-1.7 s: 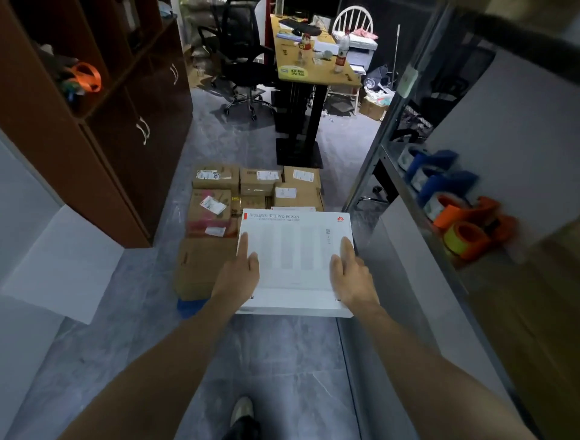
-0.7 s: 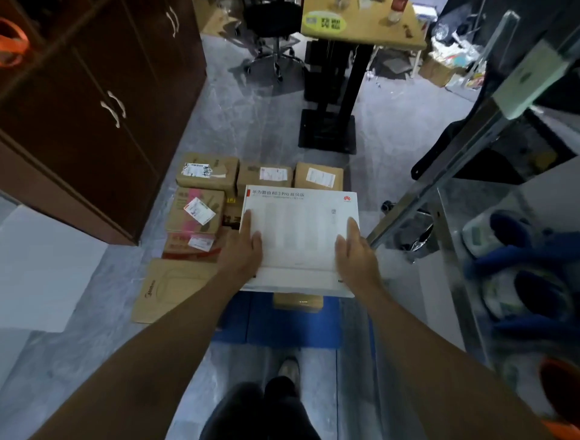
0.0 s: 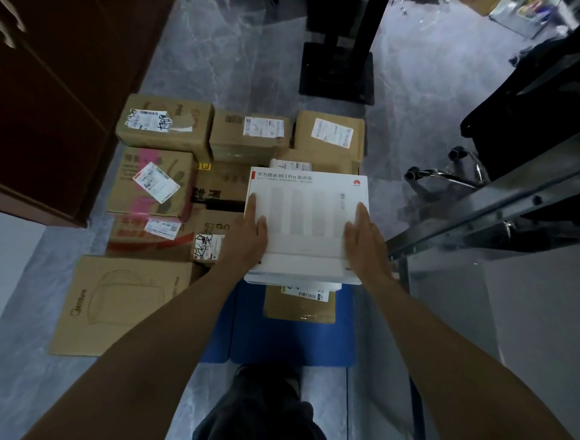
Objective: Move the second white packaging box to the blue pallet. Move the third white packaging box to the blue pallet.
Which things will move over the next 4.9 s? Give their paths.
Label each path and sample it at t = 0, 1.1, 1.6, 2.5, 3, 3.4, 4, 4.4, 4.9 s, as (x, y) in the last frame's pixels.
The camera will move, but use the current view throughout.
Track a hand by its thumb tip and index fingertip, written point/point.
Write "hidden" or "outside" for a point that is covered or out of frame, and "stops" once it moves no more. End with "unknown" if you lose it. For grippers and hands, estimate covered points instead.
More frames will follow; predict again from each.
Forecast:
white Huawei router box: (306, 224) (300, 240) (298, 241) (305, 241) (305, 241) (305, 241) (305, 241) hidden hidden
left hand: (263, 216)/(250, 192) (264, 237)/(254, 215) (265, 223)/(255, 199) (273, 126)/(278, 65) outside unknown
right hand: (350, 222)/(361, 202) (335, 242)/(346, 225) (341, 230)/(355, 211) (399, 146)/(442, 104) unknown

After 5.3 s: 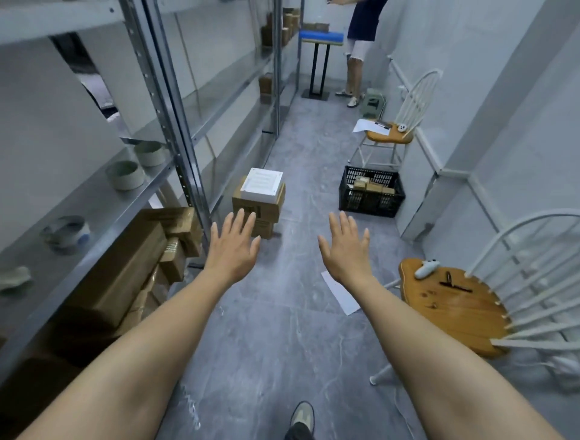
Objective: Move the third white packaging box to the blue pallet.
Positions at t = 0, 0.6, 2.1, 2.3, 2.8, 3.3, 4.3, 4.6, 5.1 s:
white Huawei router box: (262, 183) (262, 183) (262, 183) (262, 183) (262, 183) (262, 183) (263, 182) (262, 180) (260, 145)
left hand: (258, 234)/(250, 210) (290, 173)/(283, 157) (268, 102)/(260, 96) (260, 102)/(251, 97) (246, 111)/(234, 108) (255, 145)/(244, 147) (257, 190)/(247, 191) (256, 188)/(247, 189) (257, 154)/(246, 156)
right hand: (322, 234)/(333, 212) (343, 173)/(351, 158) (302, 95)/(302, 88) (290, 92)/(289, 86) (267, 95)/(261, 89) (265, 126)/(257, 124) (265, 175)/(259, 170) (264, 171)/(258, 166) (261, 136)/(252, 133)

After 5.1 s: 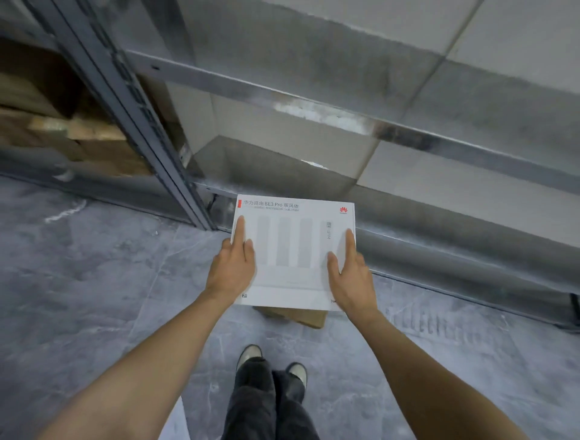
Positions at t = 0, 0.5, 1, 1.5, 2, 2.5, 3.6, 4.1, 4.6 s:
white Huawei router box: (293, 251) (170, 235) outside outside outside outside outside outside outside
left hand: (246, 241)/(237, 215) (76, 245)/(44, 210) outside outside outside outside outside outside outside
right hand: (332, 253)/(350, 229) (226, 211)/(243, 169) outside outside outside outside outside outside outside

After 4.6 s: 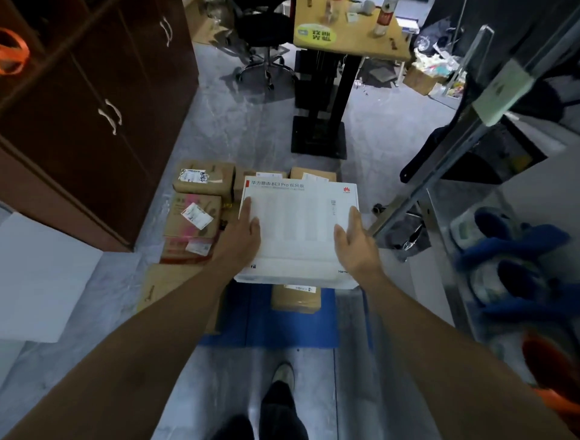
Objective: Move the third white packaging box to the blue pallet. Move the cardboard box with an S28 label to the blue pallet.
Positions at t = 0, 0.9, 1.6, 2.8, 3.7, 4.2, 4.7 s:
left hand: (257, 217)/(246, 194) (272, 228)/(265, 215) (273, 234)/(266, 222) (284, 188)/(277, 177) (351, 338)/(372, 299) outside unknown
right hand: (338, 226)/(354, 208) (320, 232)/(328, 222) (319, 239)/(329, 228) (341, 201)/(356, 185) outside unknown

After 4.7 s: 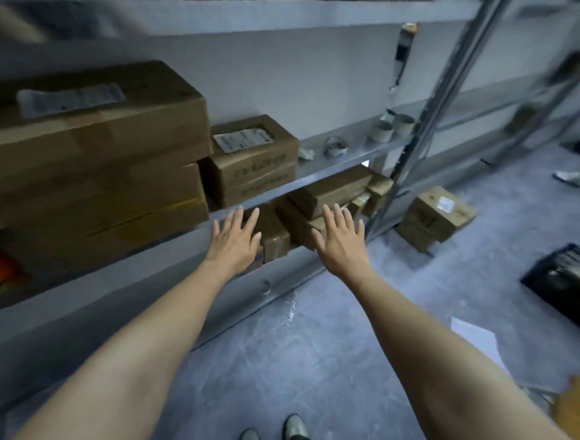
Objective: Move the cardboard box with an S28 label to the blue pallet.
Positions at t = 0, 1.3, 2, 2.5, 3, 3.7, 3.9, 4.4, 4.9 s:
left hand: (258, 231)/(255, 206) (496, 197)/(497, 178) (518, 149)/(516, 136) (535, 135)/(531, 124) (518, 118)/(512, 109) (489, 130)/(477, 124) (487, 146)/(475, 142) (455, 189)/(444, 186) (439, 207)/(429, 204)
right hand: (315, 228)/(327, 204) (577, 231)/outside outside outside (570, 121)/(575, 113) (519, 126)/(514, 120) (511, 139)/(504, 134) (473, 180)/(467, 175) (454, 199)/(449, 194)

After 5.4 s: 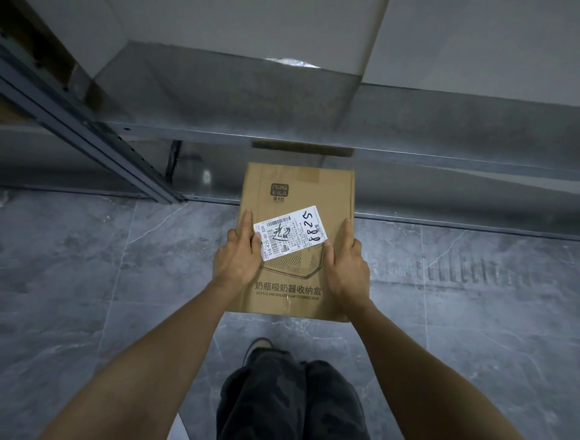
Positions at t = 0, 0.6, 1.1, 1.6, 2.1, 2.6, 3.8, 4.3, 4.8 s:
cardboard box with S28 label: (294, 241) (148, 266) hidden hidden hidden hidden hidden hidden hidden
left hand: (256, 232)/(246, 207) outside unknown
right hand: (328, 240)/(349, 218) (183, 222)/(236, 128) unknown

